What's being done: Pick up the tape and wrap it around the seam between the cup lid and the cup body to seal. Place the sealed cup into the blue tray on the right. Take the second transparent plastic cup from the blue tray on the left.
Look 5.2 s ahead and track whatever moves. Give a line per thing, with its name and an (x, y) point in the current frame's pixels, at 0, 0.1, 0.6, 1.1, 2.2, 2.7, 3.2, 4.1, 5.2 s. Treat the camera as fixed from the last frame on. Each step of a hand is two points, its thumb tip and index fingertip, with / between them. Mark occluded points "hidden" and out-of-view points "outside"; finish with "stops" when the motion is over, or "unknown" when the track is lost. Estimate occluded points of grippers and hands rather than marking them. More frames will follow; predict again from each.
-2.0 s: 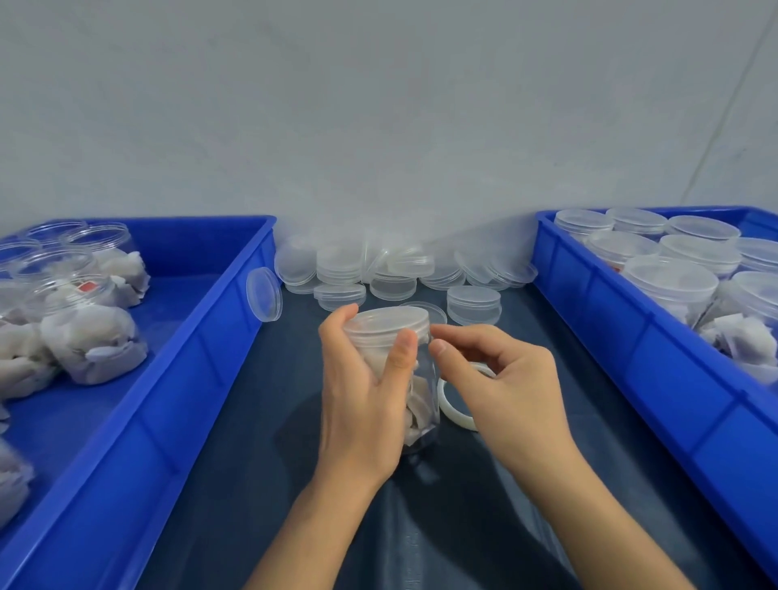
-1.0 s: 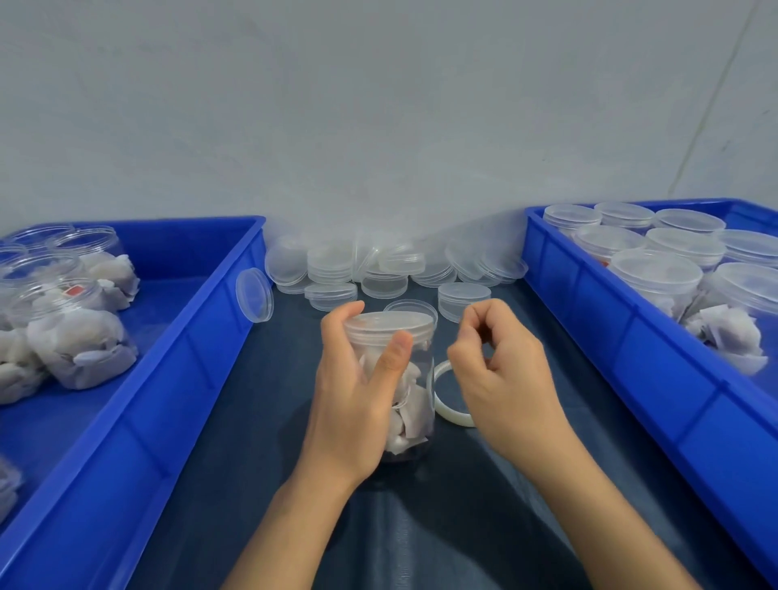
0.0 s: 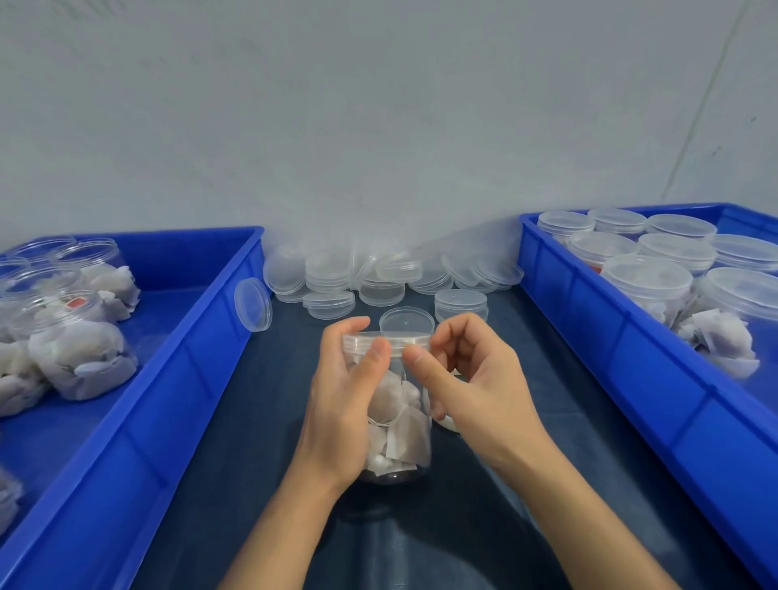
clear lidded cup of tea bags: (390, 408) (393, 409) (404, 414) (407, 414) (516, 187) (585, 188) (575, 185) stops
left hand: (382, 342)/(376, 323) (382, 345)/(378, 328) (390, 347)/(391, 329) (384, 346)/(392, 322) (499, 224)/(466, 176) (552, 197)/(546, 170) (542, 200)/(537, 171) (301, 411)/(332, 404) (38, 345)/(43, 331)
right hand: (408, 351)/(431, 355) (407, 356)/(429, 344) (411, 347)/(403, 325) (425, 351)/(407, 320) (493, 146)/(500, 125) (580, 149)/(592, 129) (576, 167)/(602, 118) (302, 453)/(290, 414) (76, 360)/(72, 308)

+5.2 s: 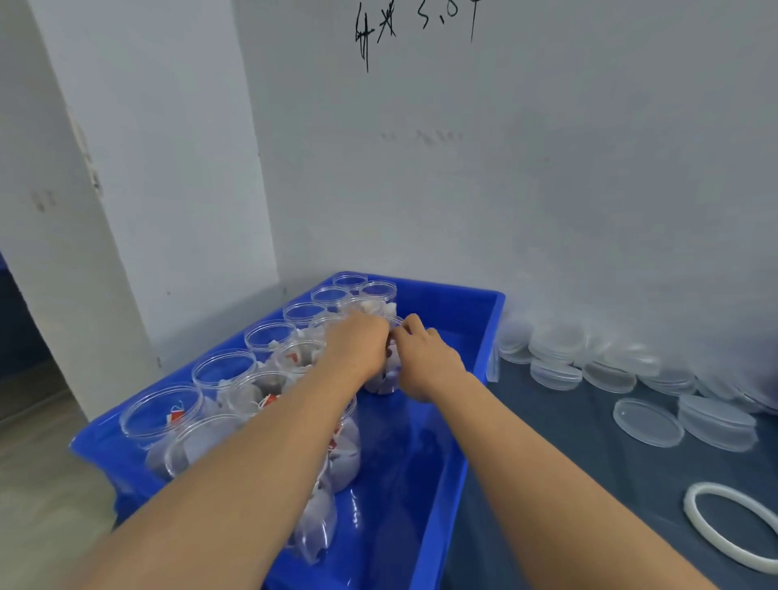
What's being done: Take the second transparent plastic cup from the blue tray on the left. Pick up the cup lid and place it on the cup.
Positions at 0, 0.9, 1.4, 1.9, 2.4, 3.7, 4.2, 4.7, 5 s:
clear cup of red-tagged tea bags: (382, 358) (637, 380) (624, 420) (623, 418) (631, 420) (655, 435) (663, 437) (672, 446) (667, 450)
clear round plastic lid: (648, 422) hidden hidden (661, 420) (723, 381) (683, 393) (696, 391) (700, 401) (690, 400)
left hand: (379, 356)/(380, 347) (629, 380)/(638, 371) (624, 441)/(590, 386) (648, 455)/(590, 394) (656, 465)/(604, 396) (675, 475)/(627, 403) (654, 446)/(610, 396) (672, 463)/(634, 411) (684, 473)/(646, 403)
right hand: (396, 372)/(397, 335) (667, 404)/(647, 377) (700, 433)/(670, 378) (654, 442)/(642, 437) (738, 362)/(726, 367) (670, 383)/(657, 374) (704, 382)/(664, 382) (708, 397)/(664, 384) (691, 397)/(659, 386)

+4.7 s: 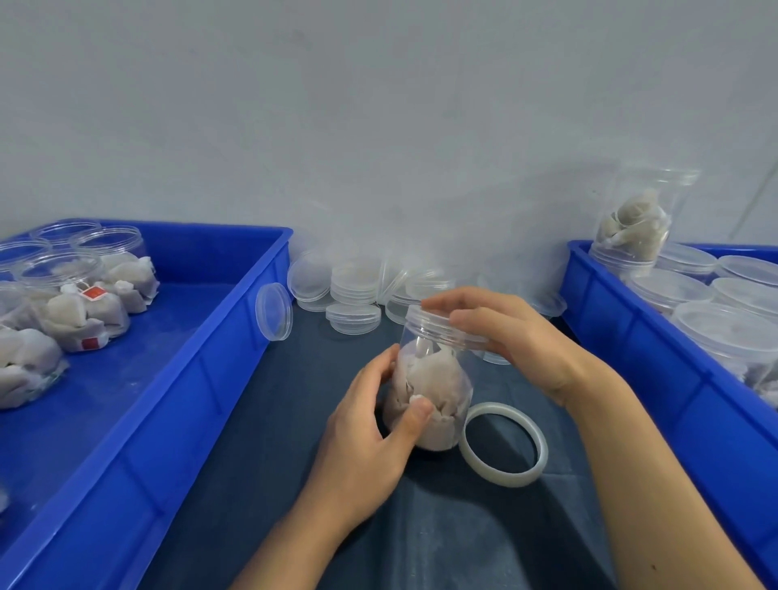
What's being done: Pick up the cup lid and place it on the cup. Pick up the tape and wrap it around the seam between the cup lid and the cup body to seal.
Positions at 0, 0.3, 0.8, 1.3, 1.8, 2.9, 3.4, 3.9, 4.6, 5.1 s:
clear cup of red-tagged tea bags: (433, 381) (425, 387) (413, 386) (399, 366) (416, 393) (411, 372) (421, 398) (416, 388) stops
clear round plastic lid: (446, 325) (436, 327) (424, 321) (418, 313) (421, 319) (426, 319) (422, 323) (414, 326) (421, 344) (413, 347)
roll of clear tape: (503, 444) (503, 444) (503, 444) (503, 444) (503, 444) (503, 444) (503, 444) (503, 444) (501, 444) (511, 385)
left hand: (427, 402)/(402, 347) (437, 412)/(407, 337) (396, 382)/(403, 356) (429, 401)/(369, 328) (395, 388)/(406, 370) (446, 411)/(388, 331) (402, 393)/(421, 383) (432, 407)/(409, 358) (459, 432)/(390, 365) (448, 394)/(384, 328)
right hand: (455, 319)/(420, 310) (437, 322)/(414, 314) (425, 318)/(403, 311) (402, 308)/(398, 297) (399, 315)/(387, 314) (406, 318)/(403, 301) (408, 309)/(392, 315) (383, 317)/(372, 301) (470, 452)/(488, 437) (501, 399)/(512, 417)

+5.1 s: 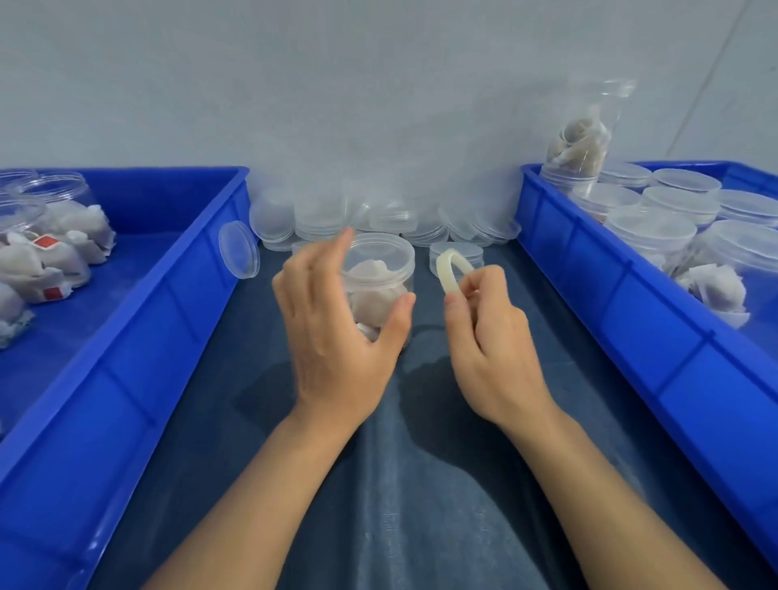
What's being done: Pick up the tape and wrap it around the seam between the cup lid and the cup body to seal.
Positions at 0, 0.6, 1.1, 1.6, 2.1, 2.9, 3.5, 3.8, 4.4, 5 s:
roll of clear tape: (461, 283) (450, 280) (448, 281) (458, 278) (456, 280) (466, 286) (462, 286) (452, 278) (446, 276) (449, 282)
left hand: (403, 291)/(342, 238) (418, 296)/(409, 289) (405, 291)/(405, 298) (405, 293)/(406, 303) (417, 300)/(408, 283) (394, 307)/(396, 318) (376, 302)/(378, 315) (357, 299)/(359, 306) (351, 293)/(351, 300) (366, 290)/(362, 300)
right hand: (451, 293)/(461, 307) (442, 309)/(445, 317) (440, 317)/(443, 315) (447, 307)/(452, 313) (439, 308)/(447, 313) (432, 299)/(452, 291) (441, 285)/(458, 285) (424, 281)/(437, 260) (422, 271)/(424, 251) (426, 269)/(432, 255)

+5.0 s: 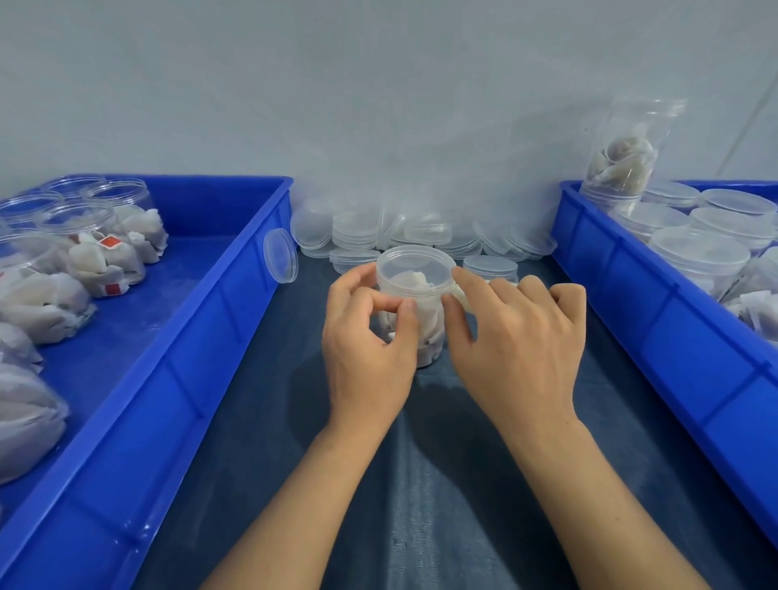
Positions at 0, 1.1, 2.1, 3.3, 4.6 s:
clear cup of red-tagged tea bags: (412, 308) (399, 327) (407, 342) (403, 344) (420, 344)
clear round plastic lid: (416, 269) (404, 275) (414, 286) (410, 288) (434, 288)
roll of clear tape: (489, 298) (485, 301) (496, 306) (488, 315) (497, 328)
left hand: (405, 301)/(401, 311) (402, 287)/(375, 274) (402, 283)/(386, 288) (407, 281)/(402, 305) (409, 293)/(394, 280)
right hand: (466, 284)/(471, 271) (473, 294)/(461, 277) (469, 293)/(474, 275) (477, 312)/(465, 289) (473, 312)/(451, 293)

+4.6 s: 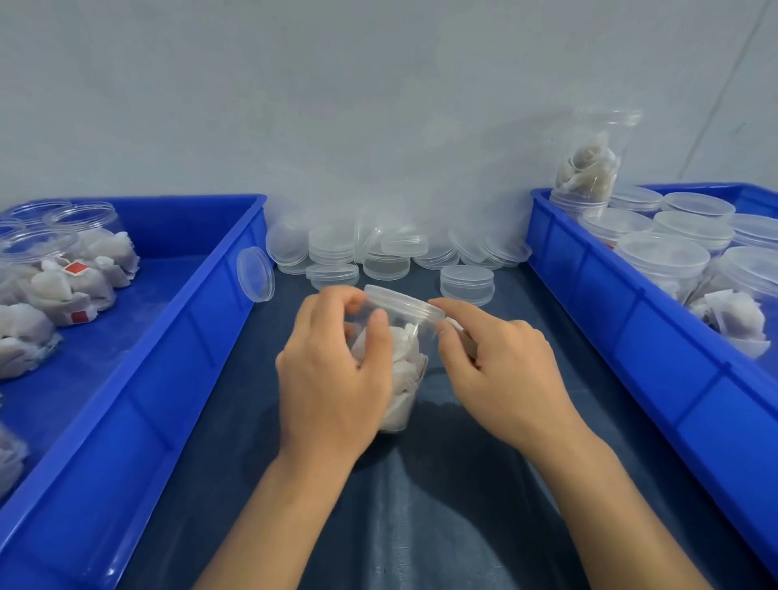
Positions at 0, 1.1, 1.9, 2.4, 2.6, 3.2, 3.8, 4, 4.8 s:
clear cup of red-tagged tea bags: (391, 361) (386, 332) (398, 356) (377, 369) (377, 370) (386, 376) (388, 376) (383, 368) (375, 371)
clear round plastic lid: (404, 304) (400, 292) (413, 300) (381, 308) (382, 310) (394, 313) (398, 313) (391, 311) (382, 313)
left hand: (378, 310)/(364, 297) (426, 348)/(358, 271) (429, 348)/(392, 301) (374, 295)/(370, 317) (371, 292)/(369, 317) (373, 295)/(381, 326) (364, 284)/(366, 272) (397, 308)/(364, 262) (369, 295)/(363, 269)
right hand: (444, 326)/(423, 307) (456, 314)/(445, 305) (448, 311)/(441, 297) (439, 329)/(428, 298) (444, 323)/(438, 300) (445, 322)/(434, 304) (430, 326)/(424, 306) (431, 339)/(418, 307) (446, 322)/(439, 306)

